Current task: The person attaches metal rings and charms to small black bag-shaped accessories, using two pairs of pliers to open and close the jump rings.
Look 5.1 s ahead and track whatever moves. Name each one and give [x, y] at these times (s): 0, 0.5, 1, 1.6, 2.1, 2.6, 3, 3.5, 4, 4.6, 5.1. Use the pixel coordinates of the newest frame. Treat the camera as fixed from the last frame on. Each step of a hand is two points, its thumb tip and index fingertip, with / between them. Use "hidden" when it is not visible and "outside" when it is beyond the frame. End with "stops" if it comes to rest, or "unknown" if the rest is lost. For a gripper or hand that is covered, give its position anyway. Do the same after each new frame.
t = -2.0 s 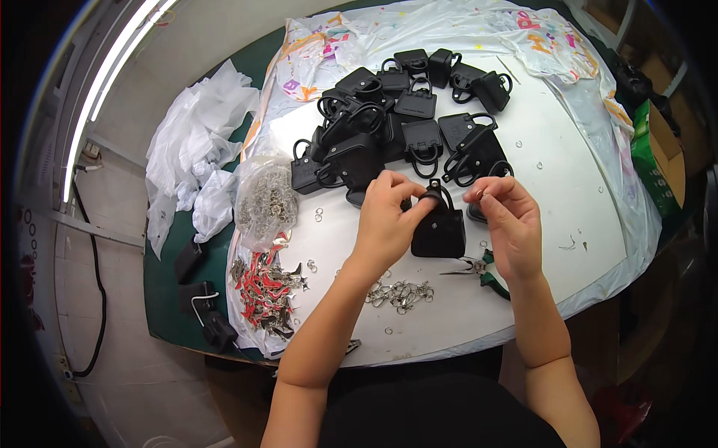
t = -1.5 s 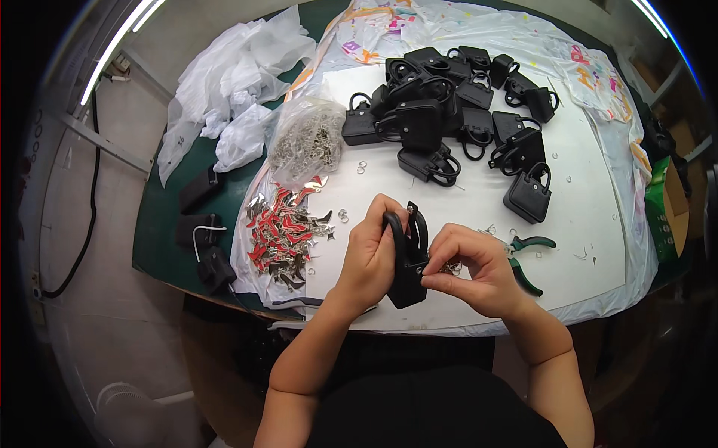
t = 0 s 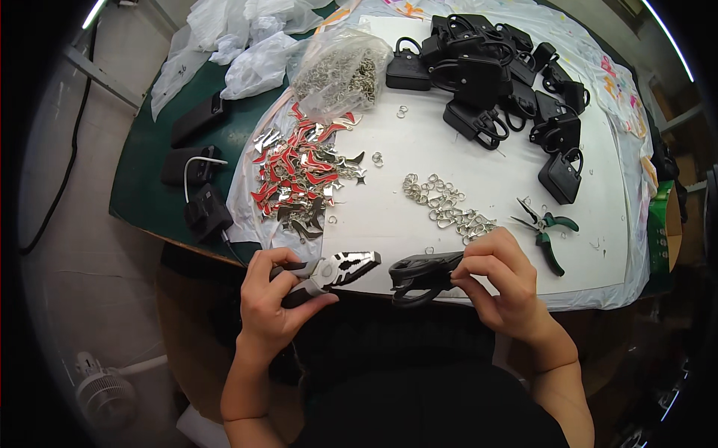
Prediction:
small black handbag accessory: [426, 274] [425, 271] [423, 265] [421, 280] [420, 293] [421, 292] [420, 295] [432, 276] [428, 283] [443, 269] [442, 266]
grey-handled combination pliers: [323, 274] [364, 290] [364, 286] [341, 281] [339, 298] [337, 296] [338, 293] [326, 277] [354, 258] stops
green-handled needle-nose pliers: [543, 227] [543, 227] [543, 227] [547, 234] [490, 297] [493, 294] [494, 294] [517, 275] [512, 282] [551, 214] [551, 214]
silver swivel clasp with ring: hidden [445, 281] [444, 279] [418, 264] [420, 277] [421, 272] [422, 272] [447, 258] [452, 267] hidden hidden
left hand: [328, 298]/[304, 281] [326, 320]/[312, 299] [329, 311]/[315, 293] [315, 295]/[315, 262] [312, 305]/[308, 274] [303, 307]/[305, 267] [299, 307]/[305, 258] [335, 293]/[309, 260] [420, 300]/[415, 252] [415, 269]/[451, 246] [352, 169]/[353, 151]
right hand: [453, 278]/[462, 272] [435, 290]/[447, 286] [437, 290]/[448, 278] [542, 262]/[554, 225] [498, 321]/[509, 261] [499, 324]/[506, 268] [500, 332]/[504, 275] [518, 309]/[530, 255] [518, 303]/[524, 252] [442, 181]/[438, 166] [408, 128]/[409, 127]

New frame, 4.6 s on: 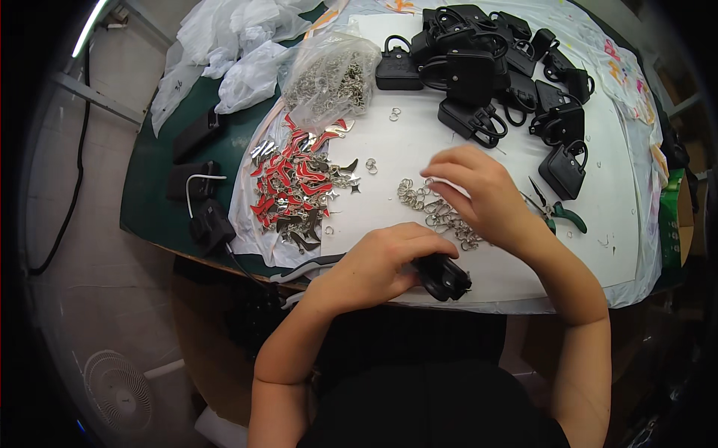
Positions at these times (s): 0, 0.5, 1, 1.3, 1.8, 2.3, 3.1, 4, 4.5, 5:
small black handbag accessory: [441, 276] [439, 272] [439, 272] [439, 272] [439, 272] [439, 272] [450, 283] [437, 296] [440, 286] [447, 289]
red high-heel shoe charm: hidden hidden hidden [339, 158] [373, 169] [387, 196] hidden hidden hidden hidden
small silver jump ring: [394, 118] [401, 123] [415, 171] [396, 176] [399, 187] [398, 199] hidden hidden hidden hidden
left hand: [414, 274]/[449, 251] [349, 175]/[349, 157] [348, 181]/[347, 171] [346, 160]/[343, 156] [346, 149]/[345, 147] [377, 184]/[371, 177] [446, 300]/[436, 281] [436, 290]/[438, 271] [437, 283]/[435, 258] [447, 288]/[444, 266]
right hand: [439, 184]/[435, 169] [404, 129]/[406, 128] [423, 172]/[416, 166] [405, 177]/[398, 170] [404, 189]/[400, 181] [403, 204]/[402, 197] [460, 274]/[460, 263] [453, 293]/[455, 283] [451, 276]/[451, 262] [449, 275]/[451, 259]

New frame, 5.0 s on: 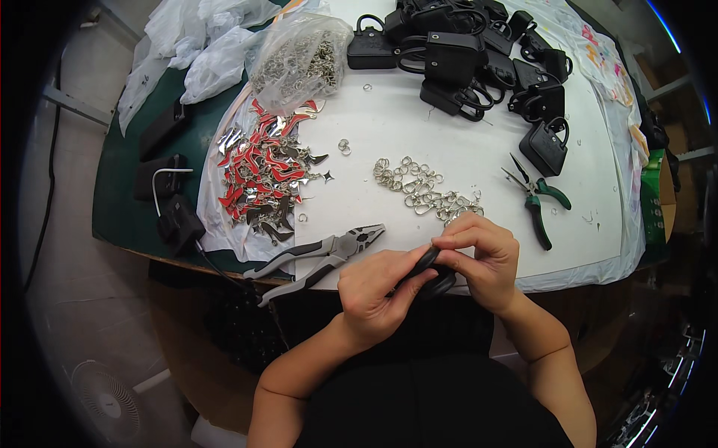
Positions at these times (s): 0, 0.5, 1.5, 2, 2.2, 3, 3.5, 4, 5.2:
small black handbag accessory: [431, 272] [416, 246] [417, 249] [430, 251] [426, 257] [423, 264] [411, 243] [402, 245] [388, 242]
grey-handled combination pliers: [330, 251] [330, 251] [330, 251] [309, 248] [319, 267] [369, 303] [345, 281] [334, 281] [327, 282]
green-handled needle-nose pliers: [534, 193] [534, 193] [534, 193] [534, 193] [534, 193] [534, 193] [534, 193] [517, 259] [491, 286]
red high-heel shoe charm: hidden [453, 271] hidden hidden hidden hidden [444, 272] [429, 276] hidden
small silver jump ring: hidden hidden [441, 277] [446, 282] [444, 285] [447, 297] [429, 274] [416, 275] [414, 282]
left hand: [431, 271]/[426, 247] [424, 278]/[423, 271] [410, 287]/[401, 265] [308, 269]/[290, 265] [310, 292]/[290, 285] [325, 340]/[321, 311] [339, 299]/[313, 280] [325, 301]/[324, 262] [307, 291]/[311, 246]
right hand: [432, 257]/[433, 240] [445, 281]/[443, 264] [444, 278]/[453, 275] [451, 286]/[459, 277] [451, 288]/[458, 279] [455, 300]/[459, 290] [537, 225]/[556, 185] [521, 284]/[532, 232] [488, 321]/[496, 266]

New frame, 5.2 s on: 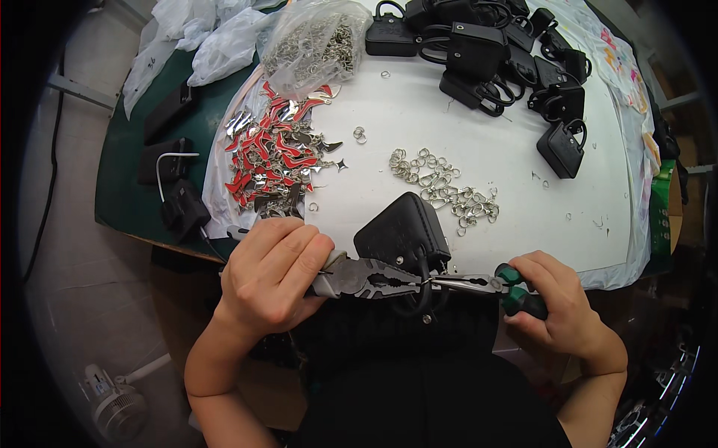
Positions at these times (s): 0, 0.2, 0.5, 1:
small black handbag accessory: [404, 237] [410, 235] [441, 242] [446, 290]
grey-handled combination pliers: [340, 278] [345, 273] [347, 246] [348, 241]
green-handled needle-nose pliers: [504, 288] [510, 277] [534, 268] [558, 208]
small silver jump ring: [427, 280] [431, 274] [458, 264] hidden
left hand: [316, 284]/[324, 239] [336, 281]/[330, 239] [359, 268]/[337, 233] [449, 330]/[454, 231]
right hand: [498, 322]/[509, 267] [508, 308]/[522, 252] [528, 301]/[545, 246] [551, 238]/[559, 204]

